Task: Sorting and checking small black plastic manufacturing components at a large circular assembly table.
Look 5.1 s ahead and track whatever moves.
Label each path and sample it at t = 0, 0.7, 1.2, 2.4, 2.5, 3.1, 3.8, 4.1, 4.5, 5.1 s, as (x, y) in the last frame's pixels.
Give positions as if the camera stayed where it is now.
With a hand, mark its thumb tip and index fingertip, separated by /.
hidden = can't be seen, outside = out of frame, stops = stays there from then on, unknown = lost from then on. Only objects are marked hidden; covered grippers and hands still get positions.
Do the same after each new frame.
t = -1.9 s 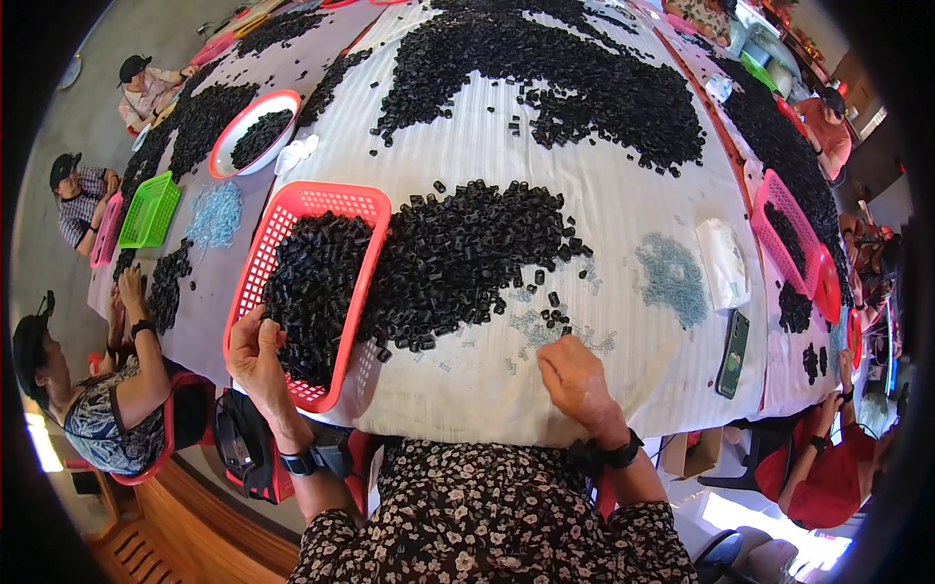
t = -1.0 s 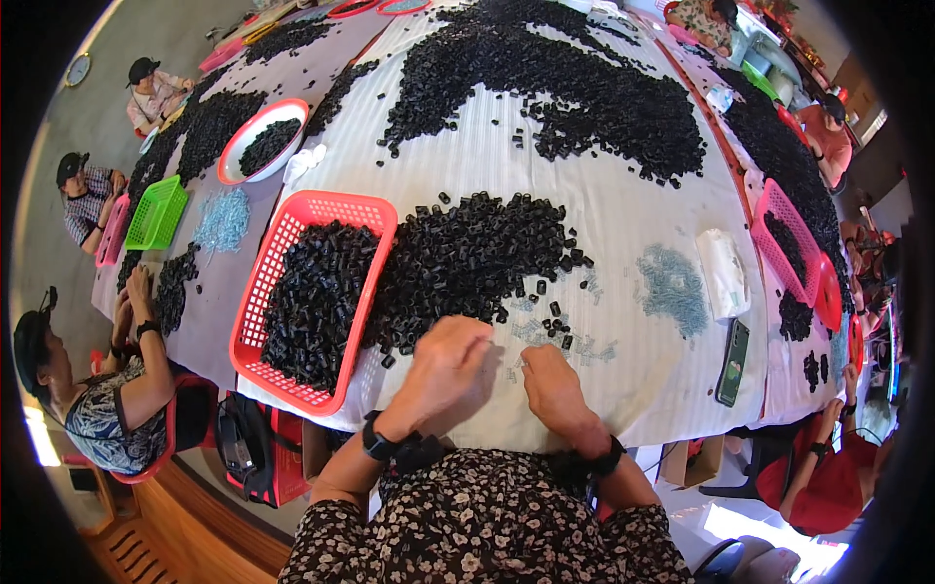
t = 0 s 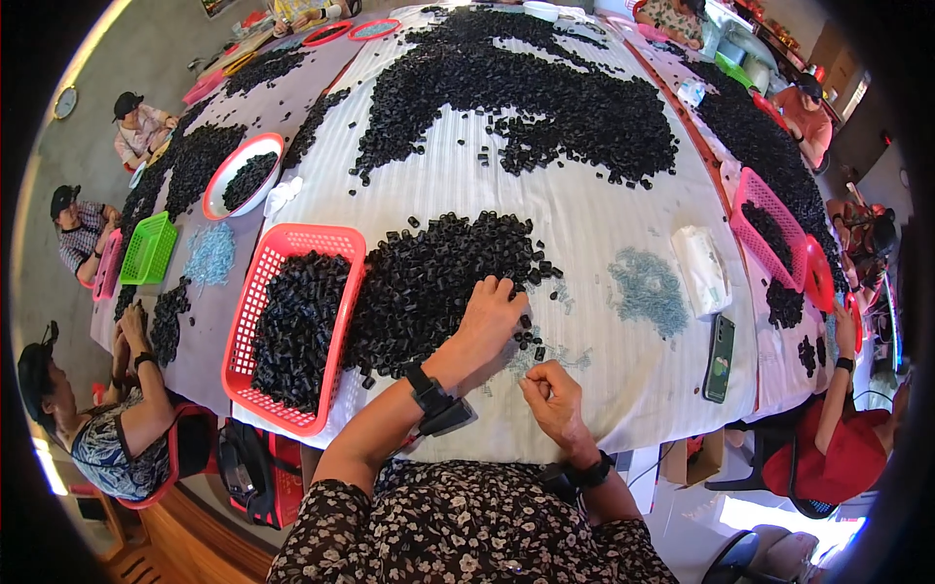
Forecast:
small black plastic clip piece: hidden (513, 312) (500, 353) (483, 361) (484, 362) (490, 381) (500, 399) (501, 415) (482, 390) (479, 375)
tiny metal spring: hidden hidden (511, 353) (497, 371) (500, 369) (495, 383) hidden hidden hidden hidden
left hand: (509, 314)/(517, 303) (510, 320)/(504, 314) (491, 355)/(497, 348) (485, 370)/(486, 357) (485, 371)/(487, 358) (488, 388)/(490, 377) (497, 403)/(498, 401) (495, 415)/(498, 410) (477, 390)/(481, 389) (473, 379)/(479, 372)
right hand: (523, 383)/(532, 382) (546, 371)/(548, 364) (512, 362)/(516, 351) (508, 373)/(508, 367) (510, 371)/(512, 365) (503, 383)/(500, 377) (506, 404)/(512, 397) (508, 416)/(517, 412) (562, 300)/(555, 295) (507, 359)/(503, 350)

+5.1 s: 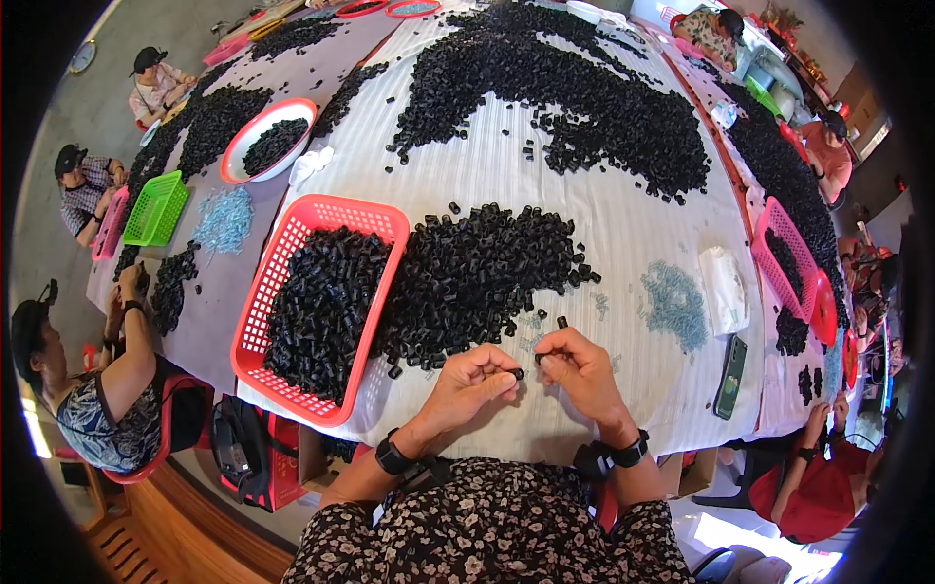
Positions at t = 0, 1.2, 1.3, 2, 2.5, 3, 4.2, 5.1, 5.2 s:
small black plastic clip piece: (539, 358) (534, 380) (533, 380) (534, 385) hidden hidden hidden hidden hidden
right hand: (545, 360)/(542, 350) (540, 381)/(537, 370) (538, 382)/(536, 369) (539, 389)/(537, 381) (523, 404)/(524, 381) (511, 391)/(515, 376) (511, 378)/(511, 366) stops

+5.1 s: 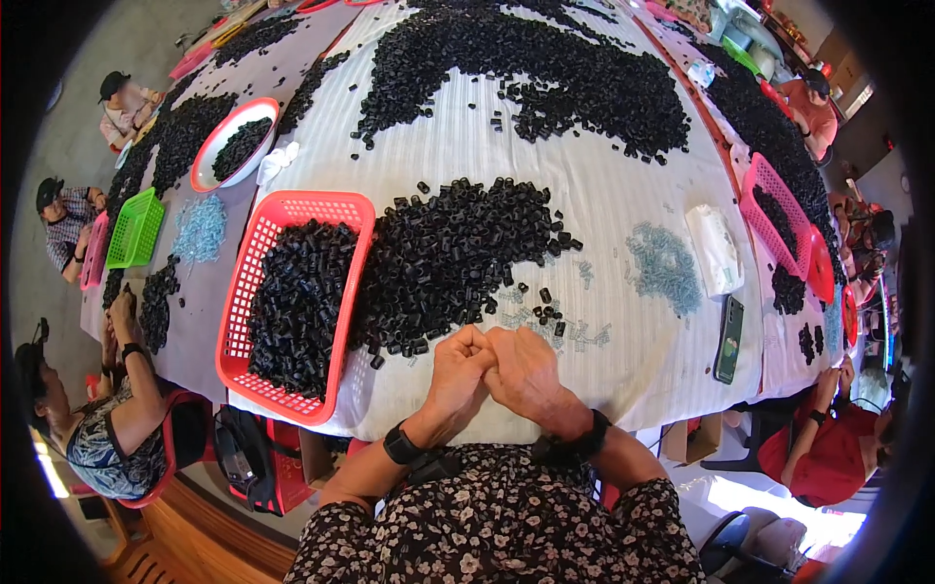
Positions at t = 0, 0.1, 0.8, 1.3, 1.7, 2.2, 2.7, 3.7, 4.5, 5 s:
small black plastic clip piece: hidden hidden hidden hidden hidden hidden (538, 332) (524, 352) (520, 370) (499, 380)
tiny metal spring: hidden hidden hidden hidden hidden hidden (559, 331) (533, 348) hidden hidden
left hand: (497, 351)/(489, 350) (498, 350)/(491, 350) (304, 326)/(300, 307) (267, 327)/(256, 313) (496, 322)/(512, 304) (536, 305)/(548, 293) (532, 335)/(540, 327) (524, 361)/(526, 348) (516, 374)/(522, 367) (496, 385)/(504, 380)
right hand: (495, 359)/(492, 345) (495, 363)/(493, 345) (589, 288)/(596, 291) (582, 285)/(594, 288) (589, 296)/(599, 298) (577, 323)/(575, 316) (563, 338)/(560, 327) (543, 349)/(544, 339) (534, 370)/(534, 364) (538, 322)/(542, 318)

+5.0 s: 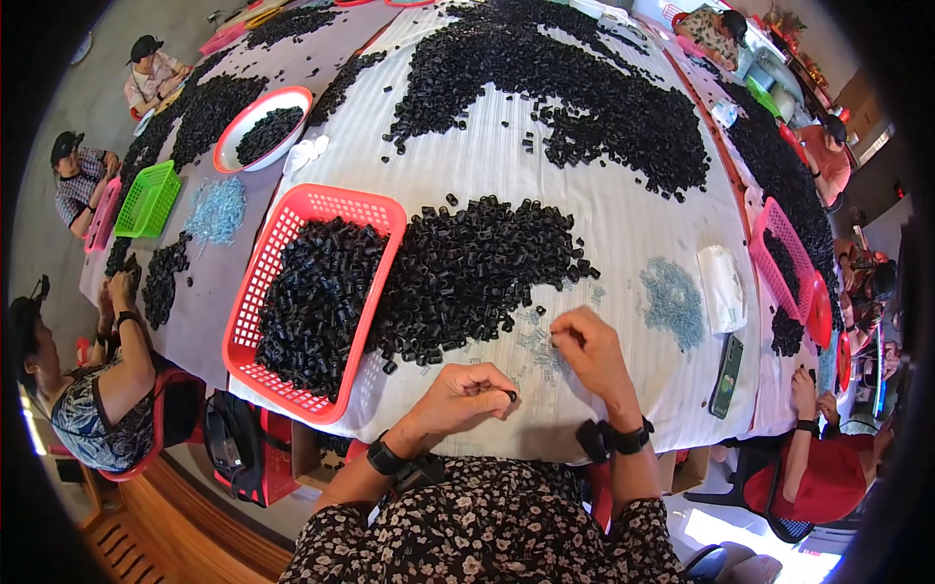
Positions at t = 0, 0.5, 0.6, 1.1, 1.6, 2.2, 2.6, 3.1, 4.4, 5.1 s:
small black plastic clip piece: (511, 396) (494, 381) (493, 379) (500, 376) (508, 378) (500, 374) (495, 371) hidden hidden hidden
small black plastic clip piece: hidden hidden hidden hidden hidden hidden hidden hidden (552, 336) (520, 357)
left hand: (509, 400)/(516, 397) (489, 385)/(498, 378) (489, 384)/(497, 375) (497, 382)/(501, 375) (505, 385)/(506, 383) (500, 378)/(493, 386) (489, 370)/(487, 372) (301, 326)/(299, 326) (543, 332)/(555, 321) (520, 362)/(522, 350)
right hand: (552, 343)/(556, 339) (546, 308)/(545, 301) (549, 312)/(548, 303) (524, 374)/(512, 363) (517, 389)/(508, 372) (492, 395)/(497, 374) (492, 391)/(498, 367) (585, 323)/(583, 316) (591, 354)/(593, 350) (556, 371)/(558, 362)

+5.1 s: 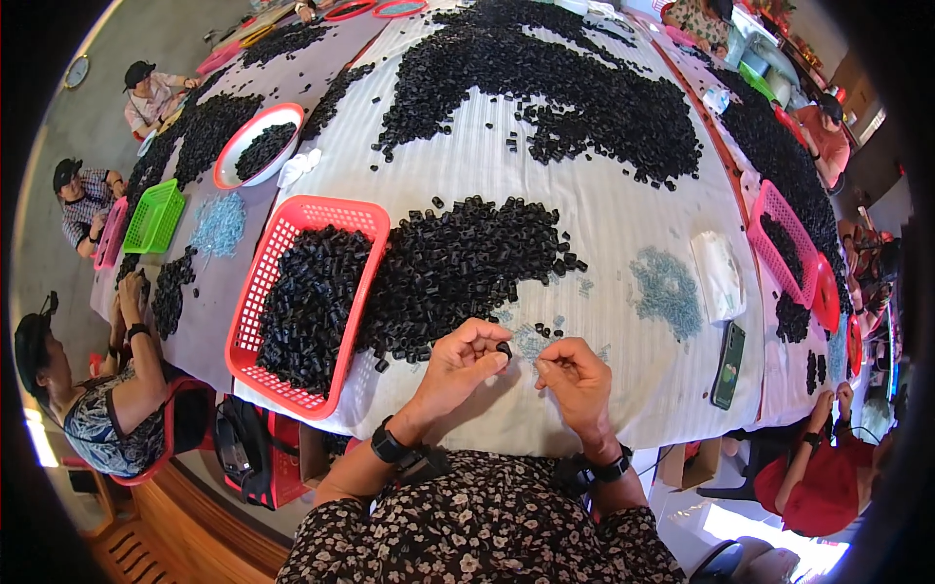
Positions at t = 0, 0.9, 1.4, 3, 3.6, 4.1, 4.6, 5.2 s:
small black plastic clip piece: (504, 350) (507, 391) (504, 420) (495, 378) (494, 373) (490, 369) (487, 366) (333, 327)
left hand: (504, 355)/(506, 344) (503, 394)/(508, 390) (497, 419)/(502, 416) (492, 381)/(495, 381) (497, 378)/(494, 382) (497, 376)/(491, 385) (484, 366)/(489, 360) (337, 335)/(327, 317)
right hand: (541, 364)/(543, 355) (524, 391)/(520, 384) (510, 417)/(517, 415) (508, 381)/(505, 368) (498, 392)/(497, 374) (492, 393)/(490, 377) (489, 392)/(492, 367) (526, 380)/(530, 375)

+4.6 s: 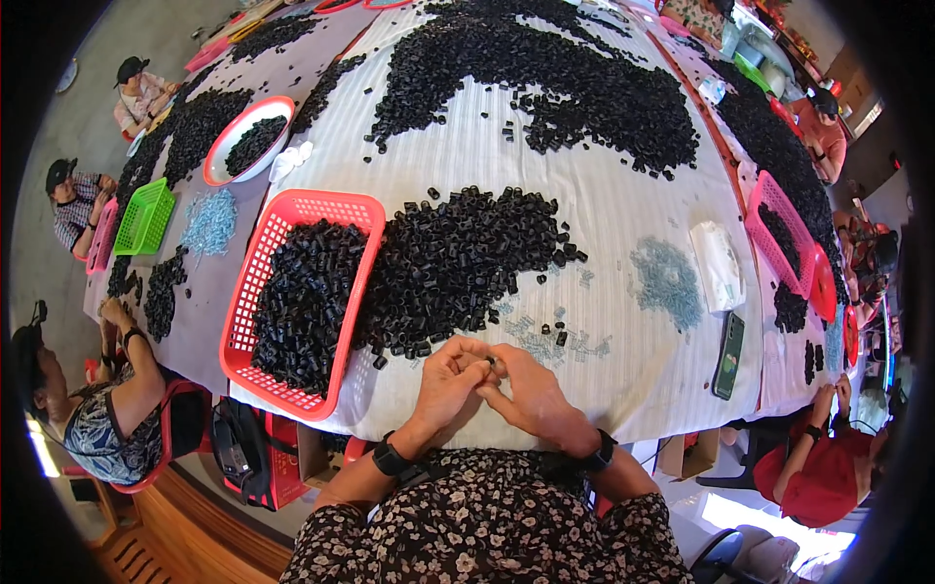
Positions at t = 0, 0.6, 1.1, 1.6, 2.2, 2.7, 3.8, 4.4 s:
small black plastic clip piece: (489, 361) (329, 324) hidden hidden hidden hidden hidden hidden
small black plastic clip piece: hidden hidden hidden hidden hidden (528, 341) (485, 355) (500, 371)
tiny metal spring: hidden hidden hidden hidden hidden (554, 361) (511, 363) (507, 368)
left hand: (486, 361)/(491, 355) (334, 332)/(323, 314) (335, 326)/(316, 304) (550, 344)/(561, 335) (556, 354)/(565, 337) (523, 344)/(522, 336) (489, 362)/(483, 347) (502, 381)/(503, 366)
right hand: (491, 387)/(495, 362) (529, 374)/(532, 369) (516, 382)/(520, 380) (559, 383)/(554, 376) (569, 380)/(570, 372) (560, 368)/(559, 362) (519, 366)/(520, 361) (514, 371)/(513, 364)

